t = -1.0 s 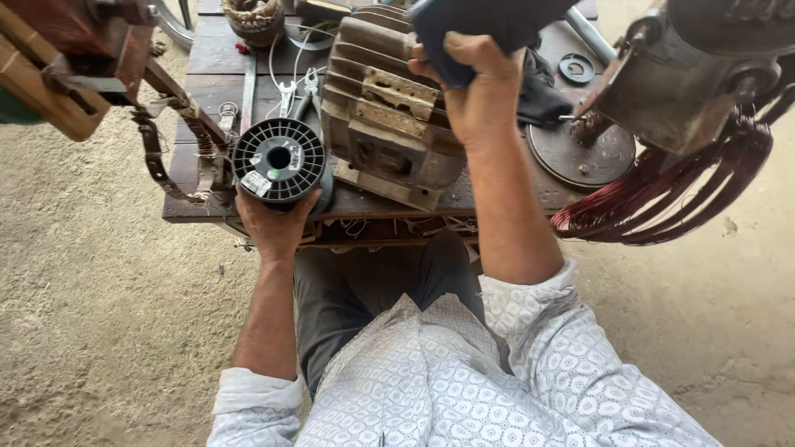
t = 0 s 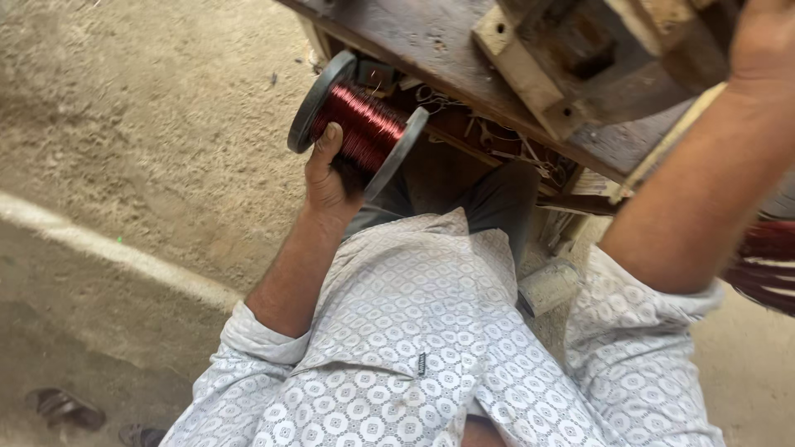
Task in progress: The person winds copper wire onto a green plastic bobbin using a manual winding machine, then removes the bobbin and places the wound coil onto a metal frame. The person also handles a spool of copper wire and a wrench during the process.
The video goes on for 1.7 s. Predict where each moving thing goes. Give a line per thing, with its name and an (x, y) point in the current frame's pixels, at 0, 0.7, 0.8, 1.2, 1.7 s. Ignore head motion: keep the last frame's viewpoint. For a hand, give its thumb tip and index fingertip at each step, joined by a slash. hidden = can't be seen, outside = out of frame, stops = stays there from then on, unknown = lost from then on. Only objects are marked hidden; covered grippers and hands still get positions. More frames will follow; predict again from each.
black spool of copper wire: (358, 127) (363, 77) (385, 43) outside outside
phone in dark blue flip case: hidden outside outside outside (454, 183)
left hand: (336, 128)/(355, 104) (394, 122)/(368, 64) (422, 98)/(387, 34) (451, 45)/outside (439, 182)/(429, 135)

